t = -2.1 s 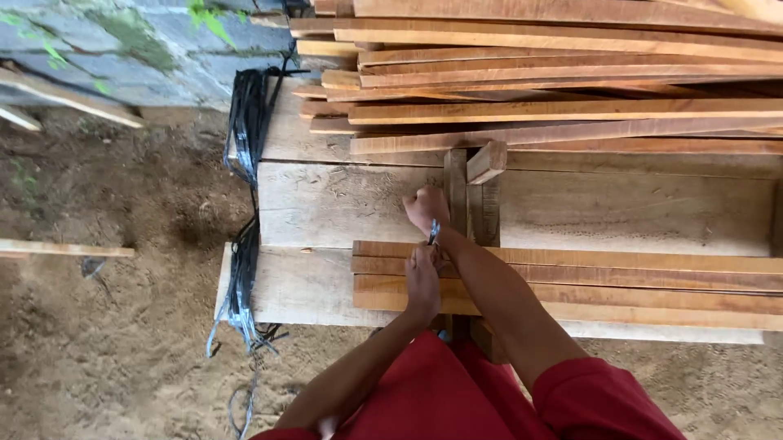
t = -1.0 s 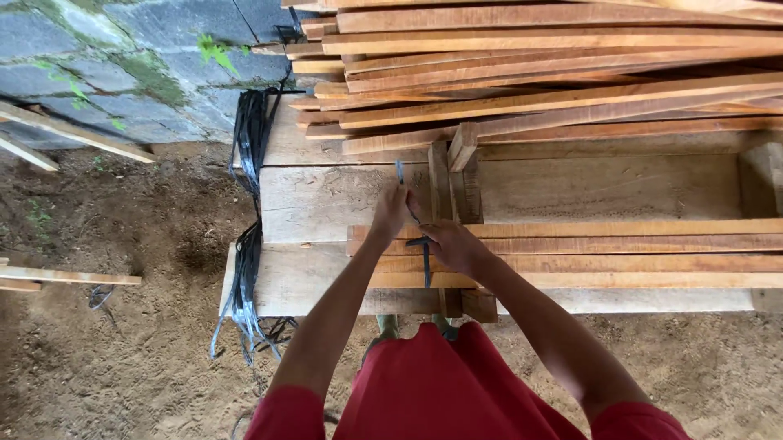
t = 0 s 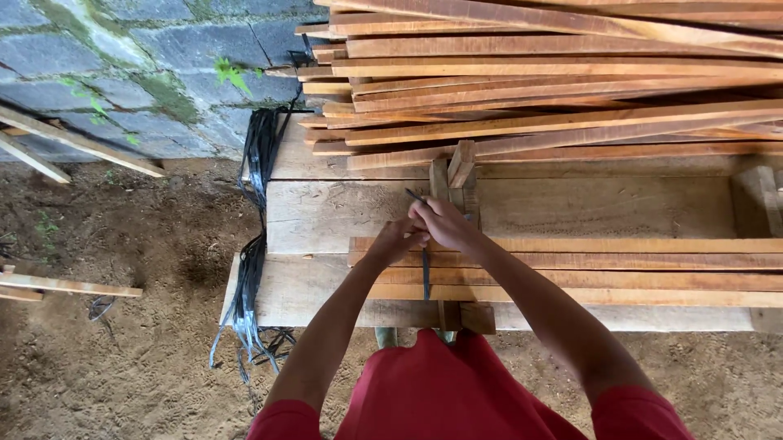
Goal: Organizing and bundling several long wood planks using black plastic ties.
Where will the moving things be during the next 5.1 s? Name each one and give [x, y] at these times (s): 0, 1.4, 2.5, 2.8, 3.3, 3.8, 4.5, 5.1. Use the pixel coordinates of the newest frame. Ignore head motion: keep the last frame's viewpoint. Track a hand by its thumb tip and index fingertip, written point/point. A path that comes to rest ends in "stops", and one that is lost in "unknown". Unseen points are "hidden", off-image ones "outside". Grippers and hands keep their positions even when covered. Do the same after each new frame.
left hand: [427, 240]/[427, 235] [409, 229]/[420, 242] [407, 239]/[415, 245] [409, 241]/[415, 248] [411, 241]/[415, 247] [415, 240]/[419, 246] [413, 211]/[416, 219] [420, 232]/[418, 243]
right hand: [415, 202]/[410, 214] [435, 189]/[427, 199] [406, 213]/[407, 224] [401, 214]/[406, 225] [401, 211]/[410, 220] [404, 207]/[410, 211] [427, 255]/[424, 250] [426, 257]/[422, 250]

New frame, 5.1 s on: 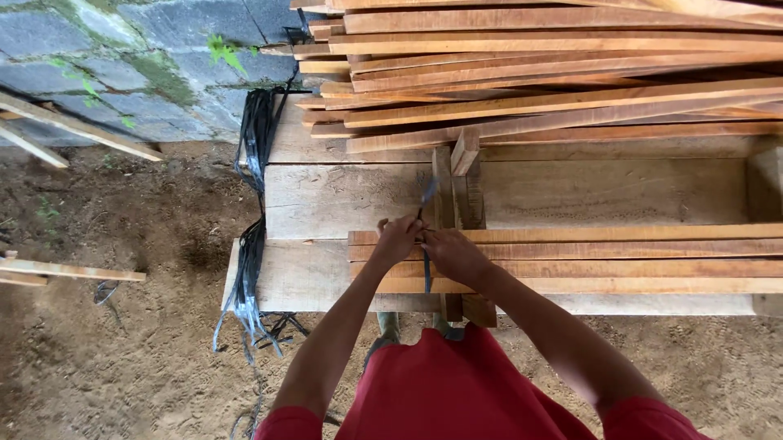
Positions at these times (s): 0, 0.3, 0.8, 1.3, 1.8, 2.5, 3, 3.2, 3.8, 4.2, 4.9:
left hand: [421, 221]/[419, 232] [421, 216]/[424, 226] [430, 230]/[424, 227] [430, 221]/[424, 224] [424, 227]/[420, 224] [419, 228]/[408, 225] [420, 228]/[406, 225] [422, 231]/[411, 227] [427, 231]/[421, 228] [426, 233]/[418, 244] [410, 242]/[406, 238]
right hand: [427, 247]/[423, 240] [426, 236]/[426, 248] [419, 197]/[418, 223] [427, 221]/[429, 199] [427, 230]/[420, 219] [428, 225]/[425, 226] [428, 229]/[431, 232] [428, 225]/[432, 230] [424, 223]/[430, 221] [406, 207]/[418, 213] [414, 196]/[423, 206]

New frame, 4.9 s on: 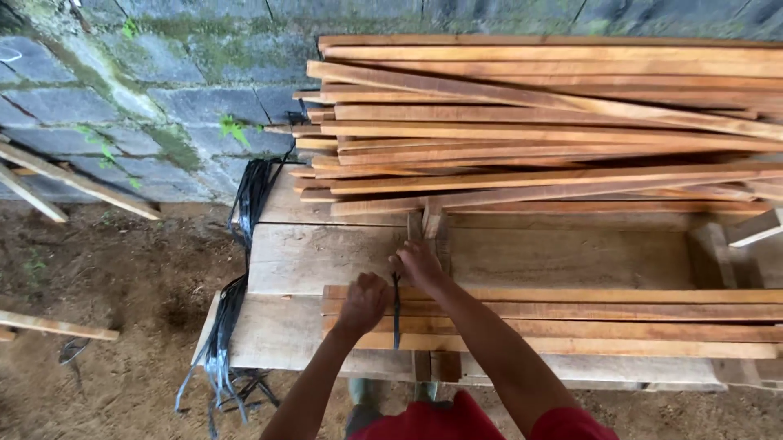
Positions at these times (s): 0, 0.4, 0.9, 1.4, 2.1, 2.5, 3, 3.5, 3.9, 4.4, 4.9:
bundle of long wood planks: [587, 321] [586, 330] [569, 342] [562, 345] [571, 317] [572, 311] [590, 311] [582, 312] stops
black plastic tie: hidden hidden hidden hidden hidden hidden hidden hidden [229, 325] [217, 307] [319, 305]
left hand: [389, 294]/[386, 289] [376, 292]/[371, 282] [359, 340]/[361, 309] [346, 335]/[337, 308] [353, 291]/[349, 306] [356, 291]/[350, 302] [357, 308]/[346, 290] [231, 329]/[232, 321] [214, 335]/[217, 336] [214, 317]/[215, 316] [314, 335]/[313, 331]
right hand: [394, 250]/[403, 259] [382, 281]/[395, 289] [376, 293]/[389, 274] [373, 300]/[383, 286] [379, 284]/[390, 275] [372, 288]/[383, 272] [376, 288]/[386, 277] [378, 291]/[387, 278] [378, 289]/[387, 276] [379, 288]/[388, 275] [309, 317]/[309, 301]

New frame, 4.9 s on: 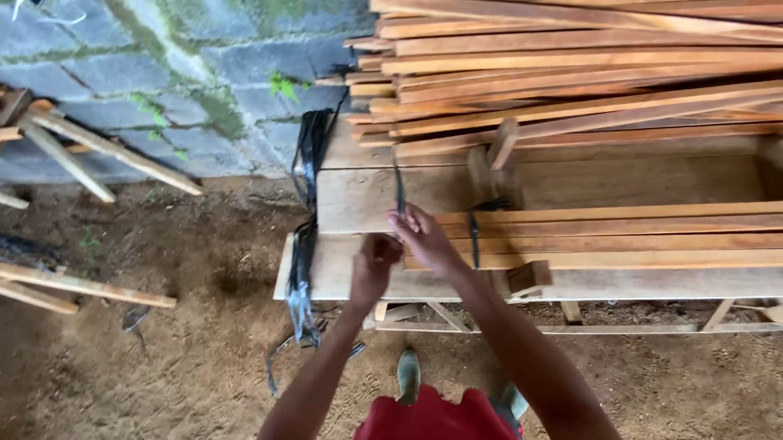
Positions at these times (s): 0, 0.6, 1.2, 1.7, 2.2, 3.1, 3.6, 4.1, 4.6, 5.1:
black plastic tie: [399, 214] [514, 225] [629, 199] [755, 163] [715, 196] [717, 187] [727, 194] [740, 192] outside outside
left hand: [394, 246]/[392, 243] [499, 209]/[513, 220] [553, 188]/[566, 194] [646, 221]/[630, 203] [703, 257]/[685, 200] [701, 254]/[690, 204] [684, 274]/[700, 255] [664, 262]/[660, 253] [765, 280]/[763, 272] outside/[766, 239]
right hand: [394, 221]/[391, 209] [564, 244]/[578, 261] [650, 207]/[642, 200] [725, 160]/[734, 172] [693, 182]/[694, 194] [705, 186]/[694, 192] [687, 188]/[677, 191] [694, 187]/[686, 191] [740, 187]/[731, 187] outside/[782, 152]

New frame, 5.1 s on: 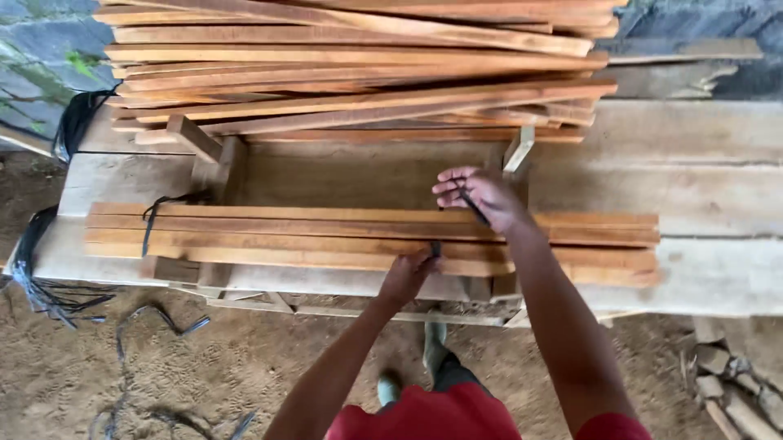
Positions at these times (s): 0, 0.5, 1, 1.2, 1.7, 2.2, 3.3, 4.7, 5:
black plastic tie: [450, 232] [449, 204] [447, 205] [448, 208] [452, 212] [451, 216] [450, 227] stops
left hand: [442, 266]/[441, 262] [454, 203]/[450, 220] [456, 184]/[454, 197] [458, 189]/[455, 201] [464, 209]/[458, 212] [454, 193]/[459, 208] [441, 197]/[451, 202] [438, 227]/[440, 210] [452, 231]/[450, 226]
right hand: [463, 187]/[442, 180] [453, 175]/[467, 189] [452, 183]/[442, 182] [459, 184]/[455, 198] [468, 188]/[463, 198] [476, 203]/[458, 194] [454, 173]/[458, 183] [446, 187]/[446, 196] [456, 181]/[450, 189]

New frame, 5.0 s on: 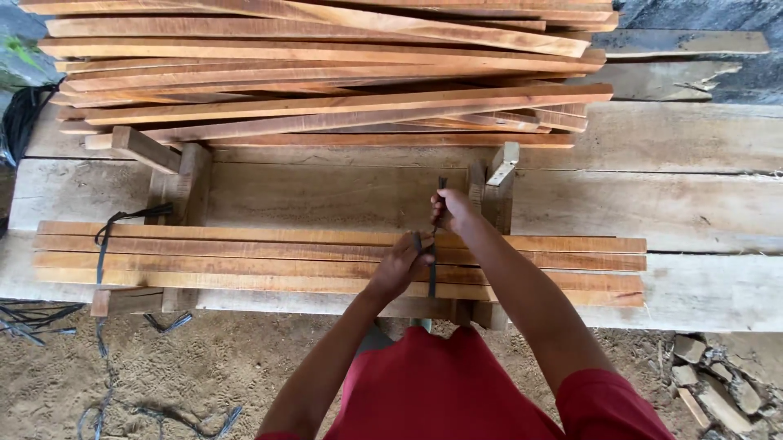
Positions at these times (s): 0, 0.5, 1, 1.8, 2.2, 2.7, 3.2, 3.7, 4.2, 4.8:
left hand: [432, 255]/[429, 249] [425, 225]/[416, 255] [423, 219]/[414, 251] [418, 225]/[418, 252] [429, 224]/[427, 254] [424, 208]/[420, 222] [423, 193]/[422, 210] [432, 212]/[431, 227] [439, 232]/[441, 220] [440, 227]/[434, 220]
right hand: [439, 190]/[433, 200] [432, 189]/[431, 198] [421, 195]/[426, 208] [413, 193]/[418, 206] [422, 195]/[426, 204] [457, 207]/[454, 223] [442, 249]/[433, 237] [439, 248]/[430, 231] [437, 212]/[430, 217] [438, 226]/[437, 213]

